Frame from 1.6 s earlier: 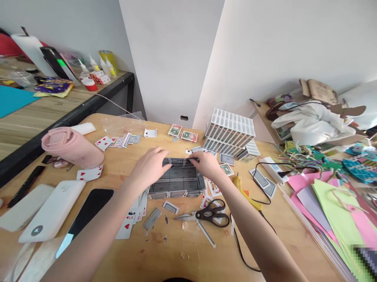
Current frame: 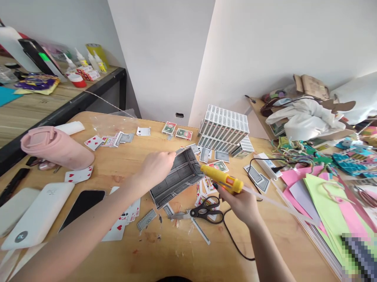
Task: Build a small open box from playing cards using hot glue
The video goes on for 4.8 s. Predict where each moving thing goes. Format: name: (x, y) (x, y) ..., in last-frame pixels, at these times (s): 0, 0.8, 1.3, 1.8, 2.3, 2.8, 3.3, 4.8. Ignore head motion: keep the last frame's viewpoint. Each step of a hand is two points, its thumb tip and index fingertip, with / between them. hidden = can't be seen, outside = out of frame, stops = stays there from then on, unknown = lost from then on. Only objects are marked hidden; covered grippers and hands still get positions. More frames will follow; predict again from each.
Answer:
open playing-card box: (176, 177) (176, 182) (176, 183) (177, 185) (177, 184) (179, 178) (178, 177) (170, 175)
yellow hot glue gun: (224, 179) (197, 164) (194, 161) (197, 158) (191, 168) (241, 168) hidden (241, 195)
left hand: (169, 159)/(170, 162) (170, 163)/(178, 157) (168, 165)/(177, 153) (171, 164)/(178, 154) (173, 164)/(179, 160) (174, 163)/(175, 160) (176, 158)/(175, 161) (156, 169)/(155, 168)
right hand: (218, 186)/(220, 191) (195, 169)/(201, 178) (192, 166)/(194, 170) (196, 163)/(199, 166) (198, 170)/(198, 171) (237, 172)/(238, 168) unknown

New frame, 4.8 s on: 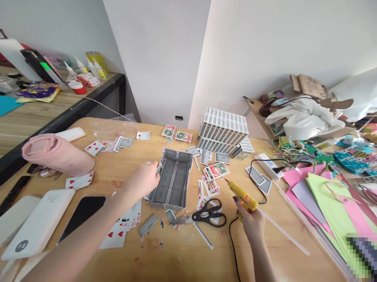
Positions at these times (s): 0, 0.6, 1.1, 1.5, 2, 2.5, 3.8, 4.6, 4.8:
open playing-card box: (171, 179) (170, 180) (172, 181) (172, 181) (173, 182) (173, 181) (170, 166) stops
yellow hot glue gun: (243, 197) (217, 169) (180, 151) (179, 150) (179, 152) (202, 154) (229, 172) (227, 177) (228, 178)
left hand: (157, 173)/(155, 172) (168, 150)/(171, 154) (164, 149)/(171, 151) (163, 150)/(171, 150) (161, 151)/(170, 152) (165, 158)/(171, 156) (150, 160)/(158, 137) (158, 142)/(165, 140) (167, 150)/(168, 150)
right hand: (236, 200)/(239, 209) (210, 176)/(210, 182) (180, 156)/(187, 161) (180, 155)/(185, 157) (179, 156)/(185, 158) (202, 158)/(203, 159) (223, 178)/(224, 180) (222, 182)/(222, 185) (223, 184)/(224, 188)

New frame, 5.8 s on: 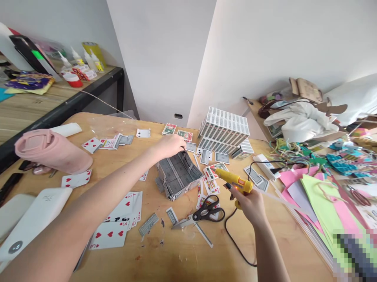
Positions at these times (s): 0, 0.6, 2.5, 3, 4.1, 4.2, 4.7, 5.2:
open playing-card box: (178, 174) (186, 179) (184, 178) (189, 176) stops
yellow hot glue gun: (236, 181) (209, 164) (202, 163) (254, 162) (251, 171) (245, 168) (228, 172) (227, 173)
left hand: (182, 149)/(185, 151) (180, 162)/(181, 164) (168, 165)/(172, 167) (186, 163)/(189, 161) (189, 162)/(186, 161) (188, 164)/(186, 161) (181, 163)/(183, 162) (181, 162)/(185, 155)
right hand: (228, 185)/(231, 195) (207, 171)/(211, 178) (207, 167)/(210, 168) (245, 165)/(243, 168) (247, 170)/(243, 170) (243, 170)/(238, 170) (226, 172)/(221, 170) (225, 173)/(221, 172)

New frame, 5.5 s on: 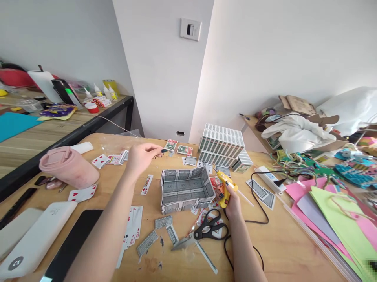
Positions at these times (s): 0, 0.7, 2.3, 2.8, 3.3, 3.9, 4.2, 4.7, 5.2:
open playing-card box: (187, 190) (187, 190) (187, 190) (187, 190) (187, 190) (187, 190) (187, 190) (182, 182) (193, 170)
yellow hot glue gun: (227, 186) (225, 183) hidden (243, 193) stops
left hand: (162, 149)/(163, 150) (156, 154)/(154, 154) (163, 156)/(167, 155) (188, 172)/(181, 175) (190, 170)/(181, 176) (189, 171)/(185, 174) (174, 160)/(179, 161) (167, 166)/(165, 174) (180, 162)/(179, 164)

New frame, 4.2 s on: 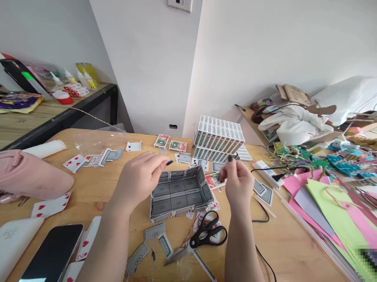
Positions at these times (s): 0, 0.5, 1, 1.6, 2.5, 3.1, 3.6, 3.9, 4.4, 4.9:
open playing-card box: (181, 193) (175, 186) (188, 172) (185, 177) (172, 186) (171, 184) (171, 184) (169, 189) (169, 197) (170, 192)
left hand: (163, 164)/(170, 164) (156, 169)/(154, 178) (172, 165)/(170, 166) (176, 152)/(180, 157) (157, 155)/(160, 151) (156, 158)/(160, 149) (151, 159)/(153, 152) (146, 174)/(145, 166) (138, 182)/(140, 165) (151, 188)/(147, 162)
right hand: (226, 163)/(223, 168) (216, 163)/(208, 166) (209, 163)/(206, 151) (201, 160)/(199, 149) (186, 166)/(183, 159) (185, 173)/(178, 162) (193, 186)/(192, 171) (201, 205)/(205, 186) (198, 183)/(197, 169) (193, 186)/(194, 169)

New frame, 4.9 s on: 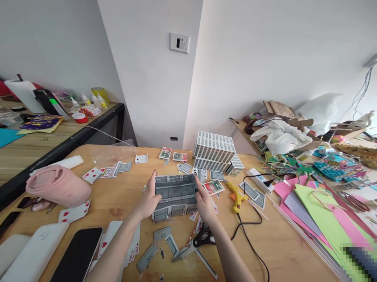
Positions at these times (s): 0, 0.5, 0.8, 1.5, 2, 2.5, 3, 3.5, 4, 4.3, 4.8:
left hand: (160, 194)/(156, 172) (157, 184)/(158, 175) (160, 185)/(162, 177) (157, 185)/(160, 175) (170, 194)/(170, 174) (166, 185)/(166, 173) (149, 190)/(151, 181) (156, 185)/(161, 177) (157, 183)/(162, 180) (156, 183)/(163, 178) (156, 183)/(162, 177)
right hand: (195, 191)/(195, 177) (198, 185)/(197, 177) (197, 186)/(196, 177) (199, 187)/(199, 178) (203, 186)/(203, 178) (201, 187)/(201, 180) (194, 189)/(194, 180) (194, 183)/(193, 174) (194, 181)/(190, 182) stops

